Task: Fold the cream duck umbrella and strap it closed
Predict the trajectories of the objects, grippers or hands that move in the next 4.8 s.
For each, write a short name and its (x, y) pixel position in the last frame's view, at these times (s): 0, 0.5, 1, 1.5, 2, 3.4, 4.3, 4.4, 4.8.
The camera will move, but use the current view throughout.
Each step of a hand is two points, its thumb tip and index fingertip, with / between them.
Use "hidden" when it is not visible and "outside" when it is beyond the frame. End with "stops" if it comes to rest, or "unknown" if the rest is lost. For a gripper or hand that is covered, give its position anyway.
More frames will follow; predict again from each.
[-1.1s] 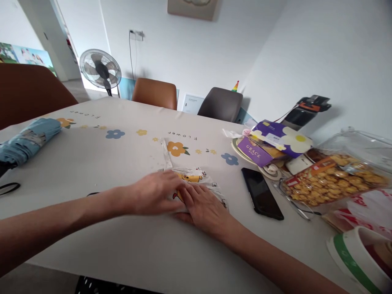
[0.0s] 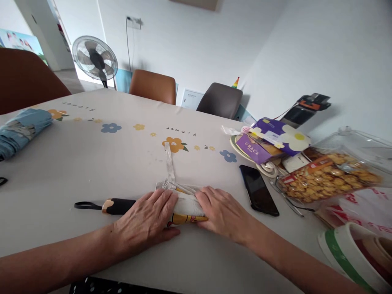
cream duck-print folding umbrella: (175, 206) (174, 198) (169, 196) (167, 195) (165, 198) (157, 199) stops
left hand: (176, 225)/(178, 198) (163, 195)/(171, 194) (161, 204)/(169, 182) (159, 198)/(166, 186) (157, 201)/(168, 179) (143, 211)/(159, 179) (149, 204)/(154, 192) (144, 198)/(155, 192) (144, 191)/(157, 186)
right hand: (196, 215)/(199, 204) (188, 214)/(194, 195) (182, 208)/(184, 190) (175, 212)/(183, 186) (176, 216)/(182, 196) (181, 197)/(175, 190) (172, 212)/(171, 195) (172, 218)/(171, 196) (161, 211)/(173, 200)

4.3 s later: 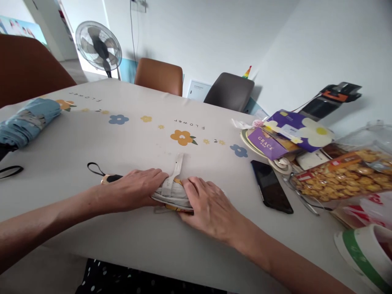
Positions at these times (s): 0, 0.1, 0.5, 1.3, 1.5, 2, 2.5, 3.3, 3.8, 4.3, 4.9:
cream duck-print folding umbrella: (170, 192) (170, 194) (169, 192) (176, 196) (175, 195) (171, 200) (161, 194) (164, 215) (178, 221) (178, 206) (175, 198)
left hand: (160, 197)/(164, 185) (155, 191)/(165, 186) (156, 184)/(168, 179) (172, 209)/(184, 184) (165, 204)/(169, 194) (156, 224)/(163, 207) (150, 217)/(162, 198) (154, 234)/(156, 221) (164, 217)/(174, 215) (164, 194)/(167, 197) (157, 184)/(165, 188)
right hand: (183, 206)/(182, 189) (183, 211)/(182, 190) (175, 205)/(185, 194) (191, 205)/(189, 198) (191, 203)/(189, 194) (247, 153)/(227, 132) (270, 142)/(232, 130) (176, 241)/(168, 202) (182, 256)/(178, 235) (182, 222)/(184, 207) (181, 219)/(177, 193)

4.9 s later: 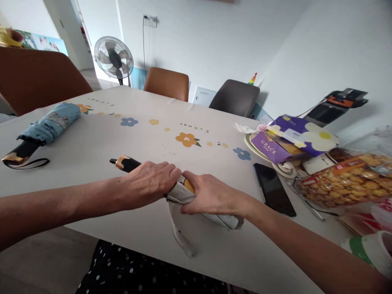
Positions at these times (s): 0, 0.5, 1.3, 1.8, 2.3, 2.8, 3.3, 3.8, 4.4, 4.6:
cream duck-print folding umbrella: (179, 191) (184, 196) (184, 193) (193, 189) (176, 162) (165, 153) (165, 155) (173, 163) (172, 162) (174, 159)
left hand: (164, 178)/(171, 182) (176, 179)/(184, 177) (175, 203)/(175, 193) (178, 206)/(187, 184) (173, 178)/(176, 170) (167, 168)/(169, 161) (166, 169)/(168, 164) (172, 178)/(168, 171) (181, 172)/(168, 164) (179, 168)/(167, 157)
right hand: (184, 210)/(181, 187) (184, 211)/(181, 201) (191, 202)/(188, 189) (202, 172)/(185, 198) (185, 186)/(185, 191) (187, 188)/(186, 180) (194, 179)/(197, 192) (176, 168)/(179, 183) (179, 163)/(180, 179) (179, 166)/(174, 172)

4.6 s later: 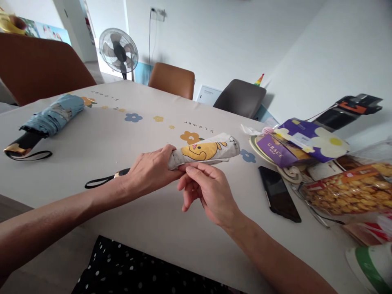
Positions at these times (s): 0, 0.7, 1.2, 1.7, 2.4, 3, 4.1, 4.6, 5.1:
cream duck-print folding umbrella: (181, 158) (175, 157) (184, 150) (197, 166) (190, 150) (189, 158) (189, 157) (183, 163) (191, 160)
left hand: (186, 168)/(173, 156) (177, 140)/(185, 159) (186, 153)/(185, 153) (189, 169)/(190, 182) (174, 160)/(175, 149) (180, 168)/(176, 151) (170, 163)/(170, 156) (172, 165)/(171, 159) (183, 169)/(166, 174)
right hand: (188, 166)/(181, 172) (228, 146)/(230, 134) (207, 150)/(197, 153) (208, 156)/(197, 152) (205, 155)/(196, 150) (201, 159)/(196, 151) (240, 161)/(235, 172) (271, 157)/(260, 167) (243, 165)/(240, 166)

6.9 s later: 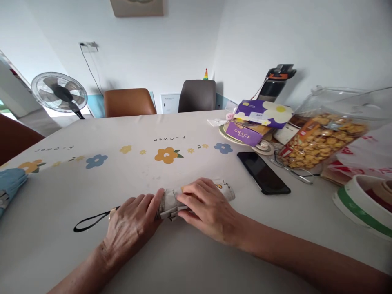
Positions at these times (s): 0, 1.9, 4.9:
right hand: (183, 206)/(180, 201) (208, 191)/(206, 194) (209, 192)/(206, 196)

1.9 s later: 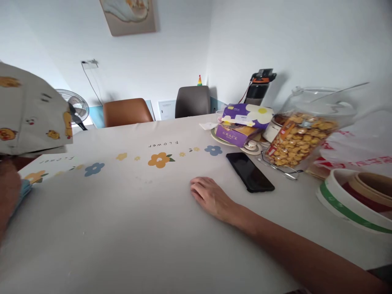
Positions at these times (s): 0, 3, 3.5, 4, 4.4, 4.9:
cream duck-print folding umbrella: hidden hidden hidden (150, 176) (156, 169) (161, 178)
right hand: (194, 191)/(193, 194) (195, 192)/(193, 196) (196, 192)/(193, 196) (196, 188)/(193, 190) (202, 180)/(198, 181) (174, 194)/(178, 208)

